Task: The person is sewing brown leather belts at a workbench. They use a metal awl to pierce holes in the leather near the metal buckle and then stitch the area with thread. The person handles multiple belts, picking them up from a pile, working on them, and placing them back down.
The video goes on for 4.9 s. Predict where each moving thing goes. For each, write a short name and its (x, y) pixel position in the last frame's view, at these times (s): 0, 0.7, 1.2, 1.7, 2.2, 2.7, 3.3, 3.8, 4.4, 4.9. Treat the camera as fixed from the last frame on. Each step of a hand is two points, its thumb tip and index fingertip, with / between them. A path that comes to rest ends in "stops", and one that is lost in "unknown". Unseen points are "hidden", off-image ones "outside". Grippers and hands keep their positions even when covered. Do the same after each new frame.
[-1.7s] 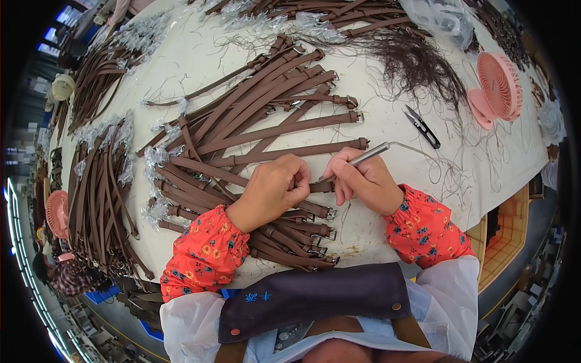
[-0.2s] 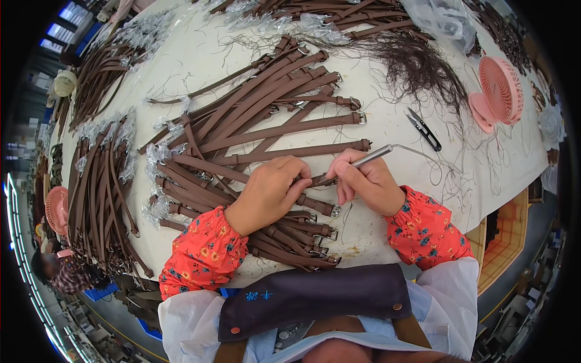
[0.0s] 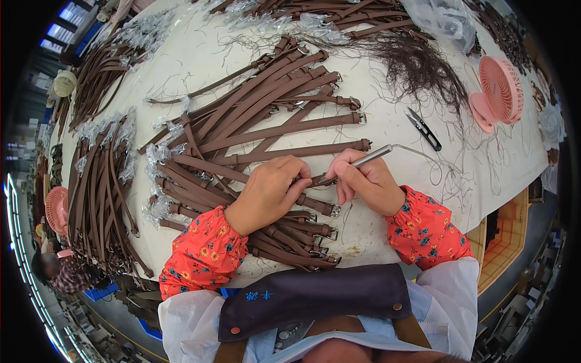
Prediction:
metal awl-like pen tool: (367, 159) (368, 155) (368, 153) (365, 158) (365, 158) (365, 158) (364, 159) (365, 159) (379, 149) (398, 142)
left hand: (307, 182)/(303, 177) (301, 189)/(299, 180) (307, 190)/(305, 183) (307, 183)/(307, 179) (308, 185)/(307, 181) (307, 186)/(306, 181) (305, 188)/(303, 185) (305, 188)/(303, 185) (308, 202)/(310, 196) (318, 192)/(325, 178)
right hand: (338, 164)/(332, 179) (349, 152)/(336, 161) (351, 149)/(337, 164) (339, 163)/(335, 182) (339, 164)/(335, 185) (338, 165)/(334, 183) (339, 161)/(333, 180) (339, 162)/(332, 179) (363, 143)/(346, 149) (383, 138)/(375, 130)

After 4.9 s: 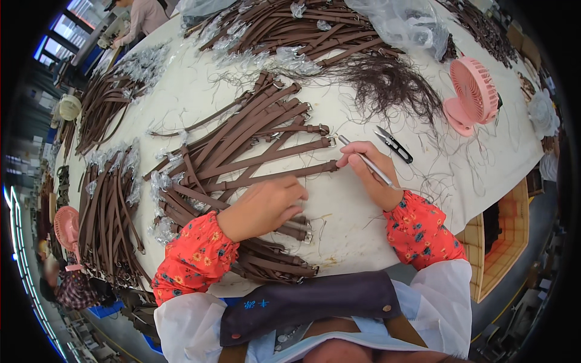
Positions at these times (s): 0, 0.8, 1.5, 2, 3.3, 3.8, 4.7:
metal awl-like pen tool: (366, 161) (352, 171) (356, 172) (353, 173) (369, 172) stops
left hand: (298, 211)/(303, 198) (320, 188)/(317, 175) (325, 187)/(323, 180) (323, 179)/(320, 179) (321, 182)/(318, 179) (320, 182)/(317, 180) (315, 188)/(311, 187)
right hand: (351, 159)/(344, 152) (339, 186)/(335, 168) (342, 178)/(339, 166) (347, 178)/(339, 168) (351, 173)/(344, 181) stops

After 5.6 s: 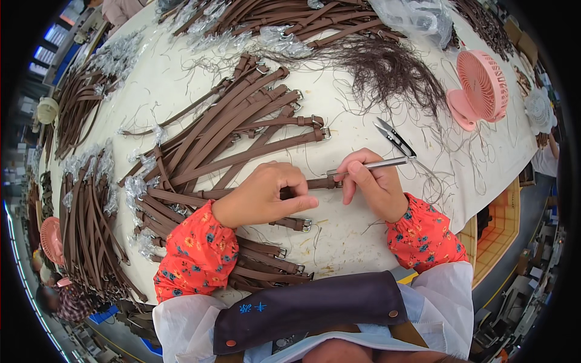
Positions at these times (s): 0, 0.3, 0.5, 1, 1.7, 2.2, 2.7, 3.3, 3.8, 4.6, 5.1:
brown leather belt with buckle: (241, 191) (241, 197) (241, 186) (240, 188) (238, 187) (239, 187) (238, 187) (238, 188) (244, 216) stops
brown leather belt with buckle: (235, 159) (235, 159) (235, 159) (235, 159) (235, 159) (235, 159) (235, 159) (235, 159) (235, 159) (237, 187) (236, 187)
left hand: (306, 204)/(301, 196) (306, 196)/(303, 188) (304, 190)/(301, 187) (305, 193)/(305, 187) (305, 187)/(302, 182) (302, 181)/(299, 178) unknown
right hand: (352, 164)/(340, 172) (357, 160)/(342, 167) (357, 161)/(343, 166) (353, 166)/(340, 174) (344, 174)/(333, 183) (344, 172)/(333, 182) (344, 172)/(333, 179) (346, 171)/(335, 176) (357, 162)/(341, 160) (348, 166)/(336, 179) (342, 170)/(332, 183)

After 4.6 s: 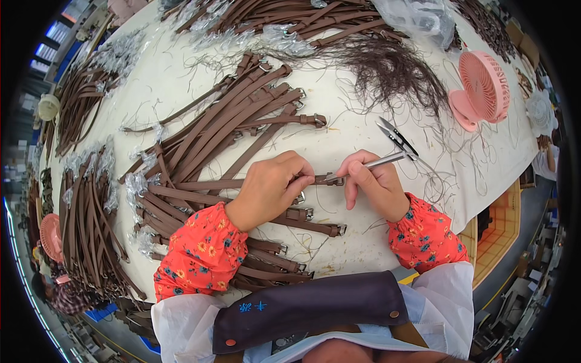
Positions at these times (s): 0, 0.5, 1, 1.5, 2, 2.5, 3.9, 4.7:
metal awl-like pen tool: (369, 165) (365, 167) (364, 168) (365, 167) (364, 168) (364, 168) (365, 169) (359, 173)
left hand: (308, 179)/(307, 175) (308, 177)/(306, 173) (306, 177)/(305, 174) (303, 186)/(301, 182) (303, 188)/(302, 183) (301, 188)/(298, 184) stops
right hand: (353, 163)/(341, 176) (347, 168)/(337, 180) (346, 168)/(335, 180) (348, 166)/(336, 177) (346, 167)/(336, 178) (346, 167)/(335, 178) (351, 167)/(337, 175) (342, 174)/(331, 184)

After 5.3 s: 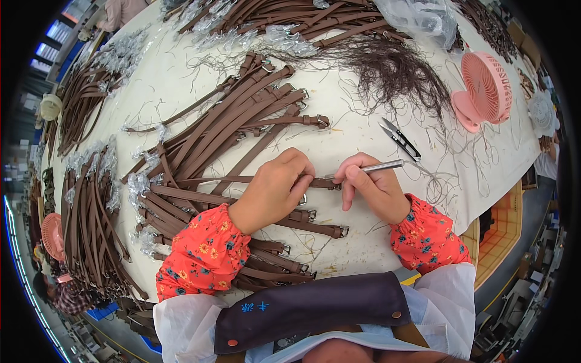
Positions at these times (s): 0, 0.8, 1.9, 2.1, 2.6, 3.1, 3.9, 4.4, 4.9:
metal awl-like pen tool: (367, 170) (366, 170) (375, 156) (373, 164) (353, 173) (352, 173) (371, 165) (367, 169) (366, 171)
brown leather belt with buckle: (246, 180) (245, 180) (252, 226) stops
brown leather belt with buckle: (237, 169) (237, 169) (248, 186) (255, 202) (261, 207) stops
left hand: (307, 179)/(308, 175) (306, 176)/(306, 173) (292, 172)/(298, 153) (303, 194)/(309, 186) (317, 196)/(312, 182) (315, 197)/(314, 177) (308, 187)/(304, 183) stops
right hand: (351, 169)/(341, 179) (350, 170)/(338, 178) (366, 155)/(350, 151) (356, 164)/(344, 157) (341, 184)/(336, 170) (340, 182)/(335, 170) (351, 167)/(341, 173) (346, 172)/(339, 180) (346, 175)/(337, 181)

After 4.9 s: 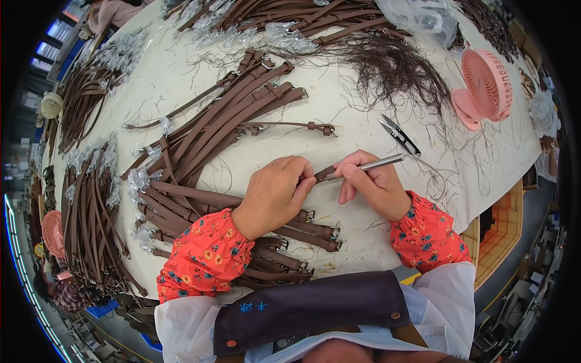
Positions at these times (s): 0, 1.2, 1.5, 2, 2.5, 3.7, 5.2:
metal awl-like pen tool: (368, 166) (369, 164) (370, 163) (371, 161) (370, 165) (366, 167) (353, 192)
brown leather belt with buckle: (261, 200) (261, 200) (261, 199) (260, 200) (260, 199) (261, 199) (248, 207)
brown leather belt with buckle: (229, 126) (229, 126) (229, 126) (229, 126) (229, 126) (229, 126) (188, 160)
left hand: (310, 180)/(305, 176) (307, 175)/(304, 171) (308, 178)/(303, 171) (305, 186)/(300, 183) (308, 179)/(309, 174) (308, 176)/(307, 171) (225, 157)/(223, 140)

